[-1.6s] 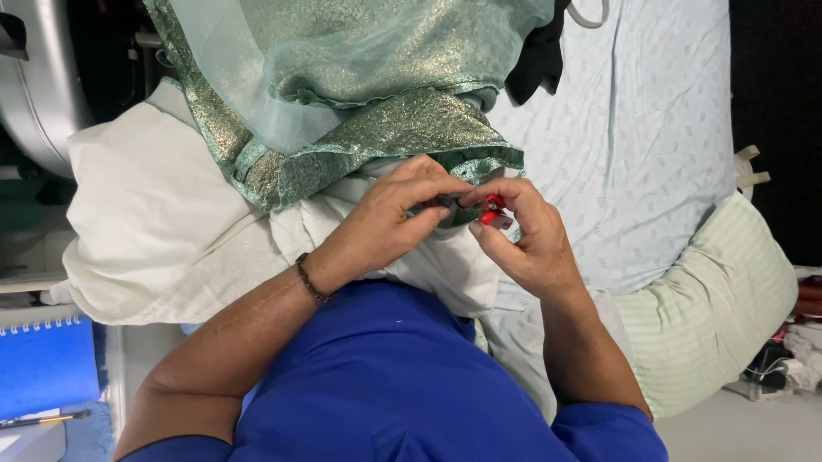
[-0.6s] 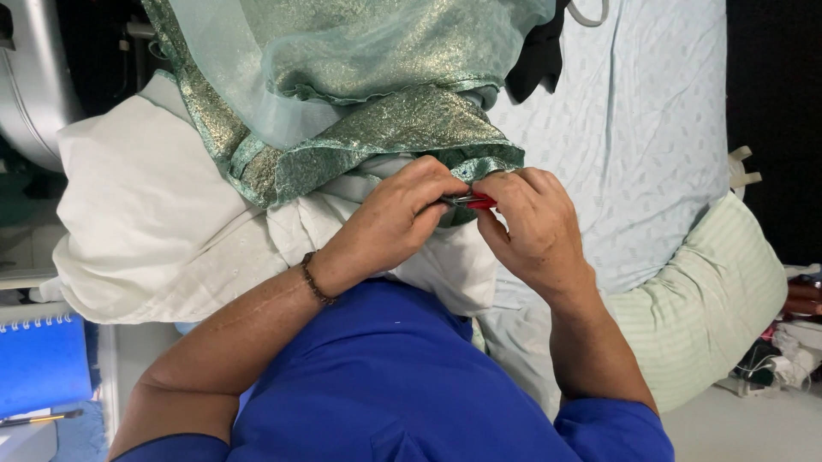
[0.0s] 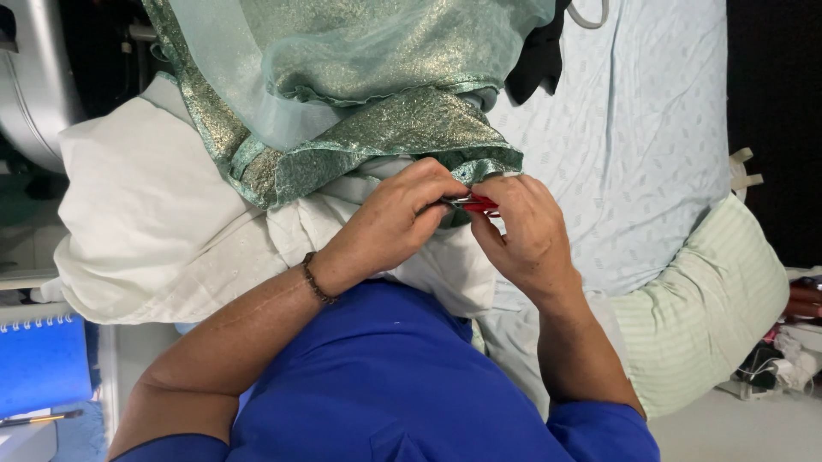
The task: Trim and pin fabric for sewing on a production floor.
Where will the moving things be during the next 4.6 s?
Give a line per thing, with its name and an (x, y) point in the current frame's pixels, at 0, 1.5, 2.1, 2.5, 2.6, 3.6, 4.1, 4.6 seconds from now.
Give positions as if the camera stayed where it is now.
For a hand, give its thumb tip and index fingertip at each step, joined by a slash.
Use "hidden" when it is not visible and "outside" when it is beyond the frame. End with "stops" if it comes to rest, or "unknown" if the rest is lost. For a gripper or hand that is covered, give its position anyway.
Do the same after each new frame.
small red-handled scissors: (478, 204) (486, 235) (482, 240) (489, 242) (506, 227) (472, 203) (471, 206) (461, 211)
left hand: (447, 206)/(467, 195) (441, 176)/(444, 186) (451, 184)/(449, 189) stops
right hand: (477, 199)/(473, 188) (480, 203)/(473, 210) (471, 212)/(469, 217) (467, 222)/(469, 212) (484, 226)/(490, 195) (477, 196)/(470, 191) (466, 198)/(465, 190) (456, 199)/(456, 196)

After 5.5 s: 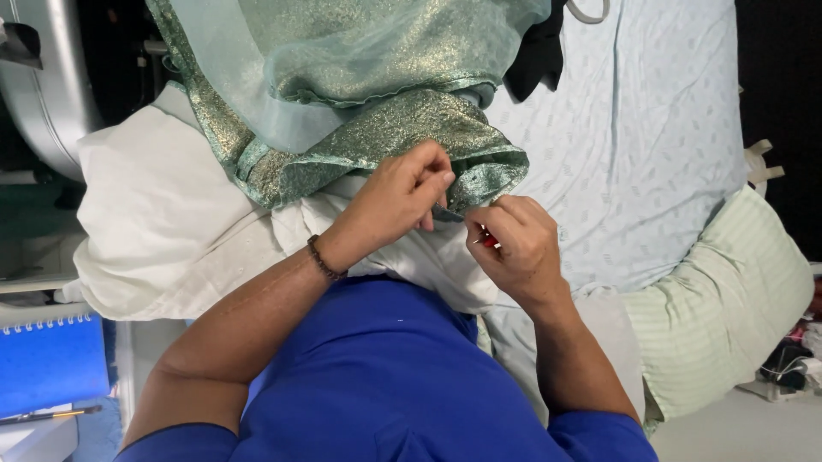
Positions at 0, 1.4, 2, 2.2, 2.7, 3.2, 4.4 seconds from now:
small red-handled scissors: (488, 240) (502, 202) (476, 202) (475, 203) (475, 205) (474, 203) (467, 207)
left hand: (449, 177)/(452, 179) (455, 179)/(448, 196) stops
right hand: (474, 212)/(470, 220) (506, 195)/(487, 169) (486, 194)/(471, 182) (487, 196)/(470, 186) (493, 193)/(472, 187) (487, 197)/(470, 188) (476, 200)/(463, 195)

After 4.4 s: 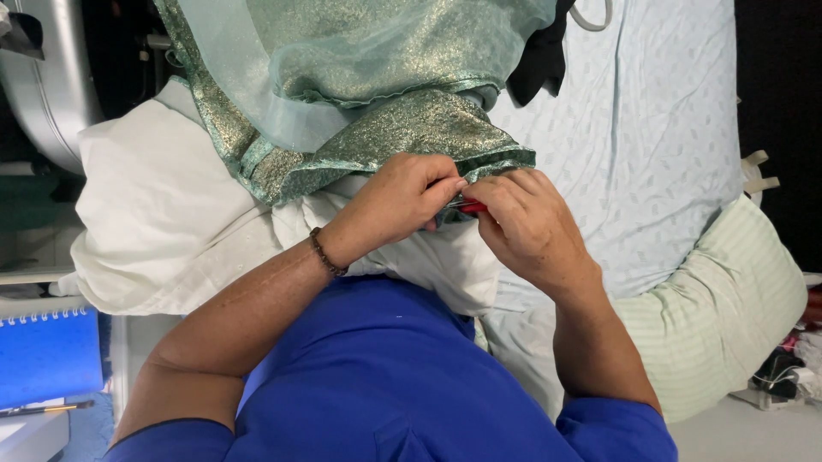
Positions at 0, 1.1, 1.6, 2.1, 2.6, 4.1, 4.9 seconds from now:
small red-handled scissors: (471, 207) (502, 238) (498, 242) (509, 216) (518, 222) (503, 182) (515, 174)
left hand: (458, 184)/(451, 199) (449, 161)/(450, 176) (467, 158)/(459, 178) (456, 185)/(467, 168) (454, 182)/(460, 161) (459, 167)/(465, 155) (462, 152)/(466, 153)
right hand: (480, 200)/(467, 195) (487, 206)/(478, 207) (465, 209)/(475, 198) (482, 181)/(480, 183) (490, 188)/(491, 187) (499, 185)/(500, 145) (496, 175)/(501, 140)

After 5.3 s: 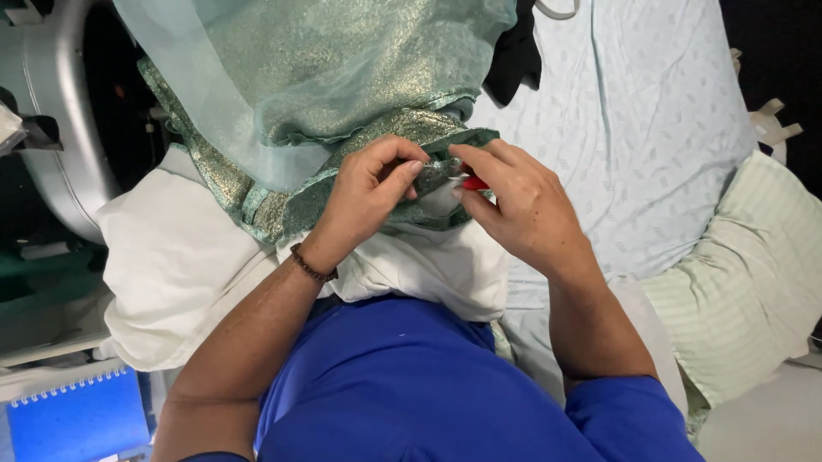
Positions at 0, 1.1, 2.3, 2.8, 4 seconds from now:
small red-handled scissors: (471, 184) (479, 198) (446, 189) (437, 192) (437, 196)
left hand: (418, 162)/(424, 163) (424, 183)/(426, 188) (430, 190)/(435, 193) (431, 188)/(433, 197) (434, 201)/(429, 215)
right hand: (465, 184)/(455, 154) (464, 179)/(458, 175) (461, 178)/(443, 167) (454, 180)/(437, 171) (458, 185)/(434, 171)

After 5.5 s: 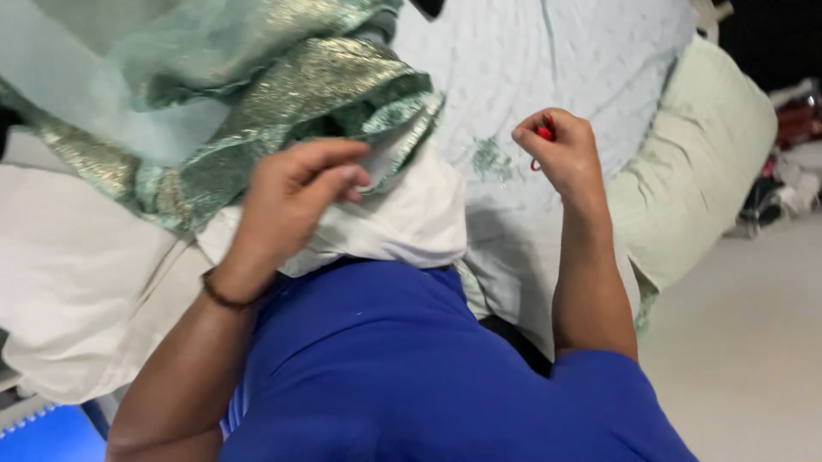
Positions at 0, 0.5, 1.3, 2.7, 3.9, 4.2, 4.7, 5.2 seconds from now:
small red-handled scissors: (543, 136) (533, 139) (442, 133) (394, 111) outside outside (473, 48) (386, 182)
green and gold metallic garment with sheer layer: (244, 90) (244, 90) (241, 92) (226, 50) (231, 24) (263, 37) (247, 54) (227, 68)
left hand: (351, 171)/(365, 145) (243, 172)/(232, 151) (300, 154)/(311, 141) outside (51, 34)/(59, 38) (227, 138)/(216, 126) (254, 140)/(253, 150) (324, 139)/(321, 145)
right hand: (515, 137)/(518, 135) (526, 145)/(530, 134) (419, 131)/(404, 109) (374, 120)/(360, 92) unknown

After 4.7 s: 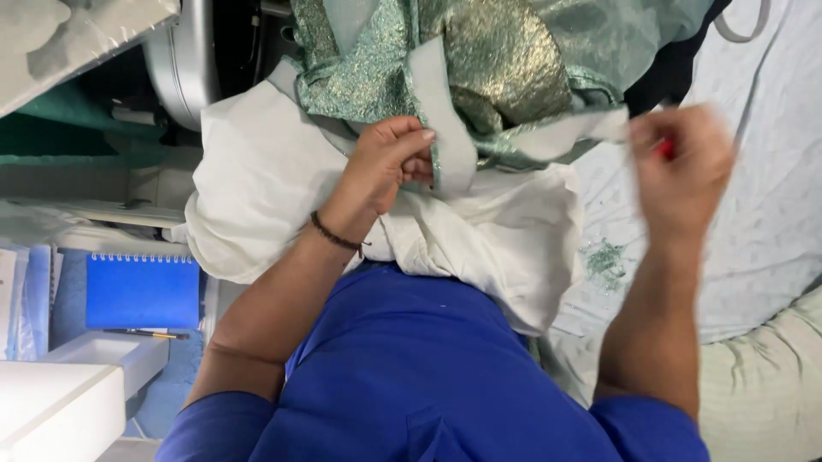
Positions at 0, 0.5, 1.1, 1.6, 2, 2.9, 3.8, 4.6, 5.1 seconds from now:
small red-handled scissors: (665, 148) (535, 222) (581, 222) (591, 243) (515, 179) (626, 251) (619, 137) (691, 126) hidden
green and gold metallic garment with sheer layer: (469, 71) (455, 76) (448, 79) (458, 79) (461, 71) (468, 74) (478, 84) (498, 77) (522, 65)
left hand: (434, 136)/(429, 143) (496, 162)/(490, 165) (476, 136)/(473, 143) (470, 87)/(476, 90) (448, 56)/(443, 72) (454, 102)/(458, 94) (333, 131)/(326, 107) (340, 37)/(334, 33) (373, 41)/(370, 47)
right hand: (644, 134)/(637, 130) (502, 189)/(514, 173) (559, 197)/(557, 199) (573, 227)/(574, 225) (486, 169)/(487, 174) (603, 230)/(606, 237) (582, 129)/(592, 122) (690, 94)/(698, 90) unknown

